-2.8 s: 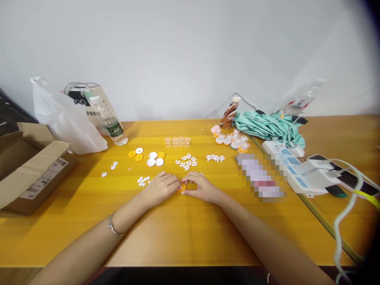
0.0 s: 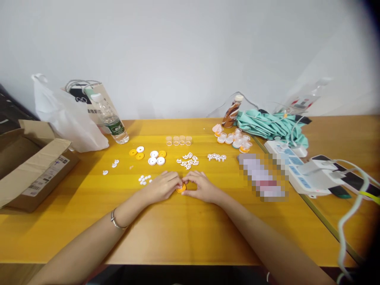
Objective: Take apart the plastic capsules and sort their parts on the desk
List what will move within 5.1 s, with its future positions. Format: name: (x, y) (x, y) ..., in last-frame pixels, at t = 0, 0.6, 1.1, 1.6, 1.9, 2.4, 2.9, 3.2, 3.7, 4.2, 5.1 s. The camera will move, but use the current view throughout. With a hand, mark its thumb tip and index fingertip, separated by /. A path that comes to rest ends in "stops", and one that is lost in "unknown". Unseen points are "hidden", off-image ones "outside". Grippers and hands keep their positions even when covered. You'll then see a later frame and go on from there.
tiny clear pin: hidden hidden hidden hidden hidden hidden (179, 178) (165, 167) (133, 167) stops
left hand: (180, 186)/(181, 187) (179, 188)/(181, 186) (178, 189)/(177, 189) (178, 188)/(179, 188) (179, 188)/(180, 187) (179, 187)/(181, 188) (179, 178)/(176, 179) (163, 167)/(160, 168) (132, 168)/(130, 170) (131, 165)/(130, 165) (177, 191)/(179, 180)

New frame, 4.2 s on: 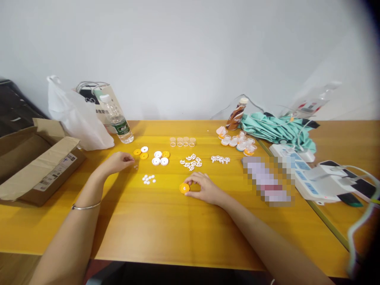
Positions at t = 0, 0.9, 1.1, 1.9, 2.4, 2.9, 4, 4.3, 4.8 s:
orange plastic disc: (185, 188) (184, 187) (184, 187) (176, 175) (134, 157) stops
small white round cap: hidden hidden hidden (185, 190) (185, 190) (185, 190) (185, 190) (119, 169) (110, 170)
left hand: (135, 164)/(134, 165) (180, 191)/(182, 180) (184, 192)/(185, 185) (173, 176)/(174, 167) (137, 159)/(134, 156) (177, 182)/(180, 174) (184, 190)/(187, 189) (123, 169)/(124, 169) (118, 168)/(115, 162)
right hand: (186, 194)/(186, 186) (186, 193)/(185, 184) (186, 194)/(185, 185) (186, 201)/(189, 183) (185, 196)/(189, 183) (186, 202)/(189, 184) (186, 199)/(189, 188) (187, 197)/(189, 187) (186, 195)/(189, 187)

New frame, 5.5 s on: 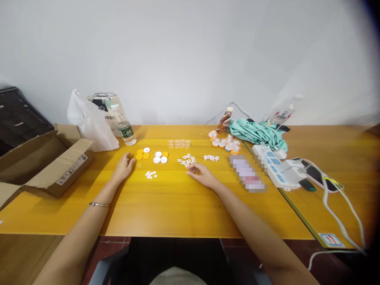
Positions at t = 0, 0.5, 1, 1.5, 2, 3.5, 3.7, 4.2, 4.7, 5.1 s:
white and blue power strip: (273, 166) (273, 166) (273, 166) (277, 168) stops
capsule base with orange disc: (235, 150) (235, 150) (235, 150) (235, 150) (235, 150) (198, 169) (183, 179) stops
clear capsule lid: hidden hidden hidden hidden hidden (199, 166) (184, 175) (181, 177) stops
left hand: (134, 159)/(130, 153) (133, 159)/(128, 153) (133, 159)/(127, 152) (133, 160)/(127, 153) (133, 161)/(128, 154) (136, 159)/(132, 148) (169, 173)/(174, 164) (182, 181)/(182, 175) stops
right hand: (188, 172)/(188, 171) (211, 153)/(210, 153) (281, 186)/(287, 195) unknown

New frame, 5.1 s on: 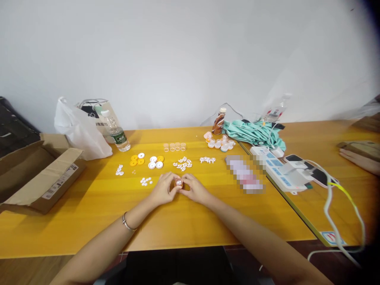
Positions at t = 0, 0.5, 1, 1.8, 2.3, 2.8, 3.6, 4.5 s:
clear capsule lid: (179, 183) (178, 182) (178, 183) (178, 183) (177, 183) (177, 183) (178, 183) (158, 149)
left hand: (180, 186)/(180, 182) (181, 188)/(181, 171) (179, 186)/(185, 177) (179, 187)/(184, 177) (180, 191)/(181, 171) (179, 186)/(182, 180) (180, 189)/(184, 178) (160, 151)/(159, 145)

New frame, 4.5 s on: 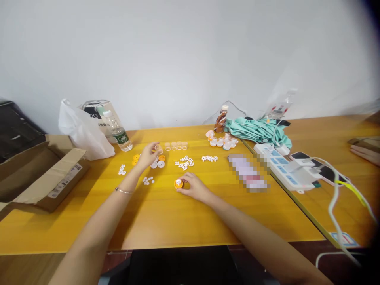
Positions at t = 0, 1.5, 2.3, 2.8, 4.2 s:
capsule base with orange disc: (179, 185) (179, 185) (178, 186) (176, 193) (176, 193)
small white patterned insert: (178, 182) (178, 183) (172, 175) (168, 174) (177, 174)
left hand: (161, 151)/(160, 144) (178, 185)/(181, 182) (171, 178)/(175, 175) (172, 176)/(167, 174) (174, 176)/(176, 176)
right hand: (178, 190)/(178, 183) (177, 191)/(176, 186) (176, 191)/(176, 185) (178, 200)/(173, 187) (175, 173)/(174, 173)

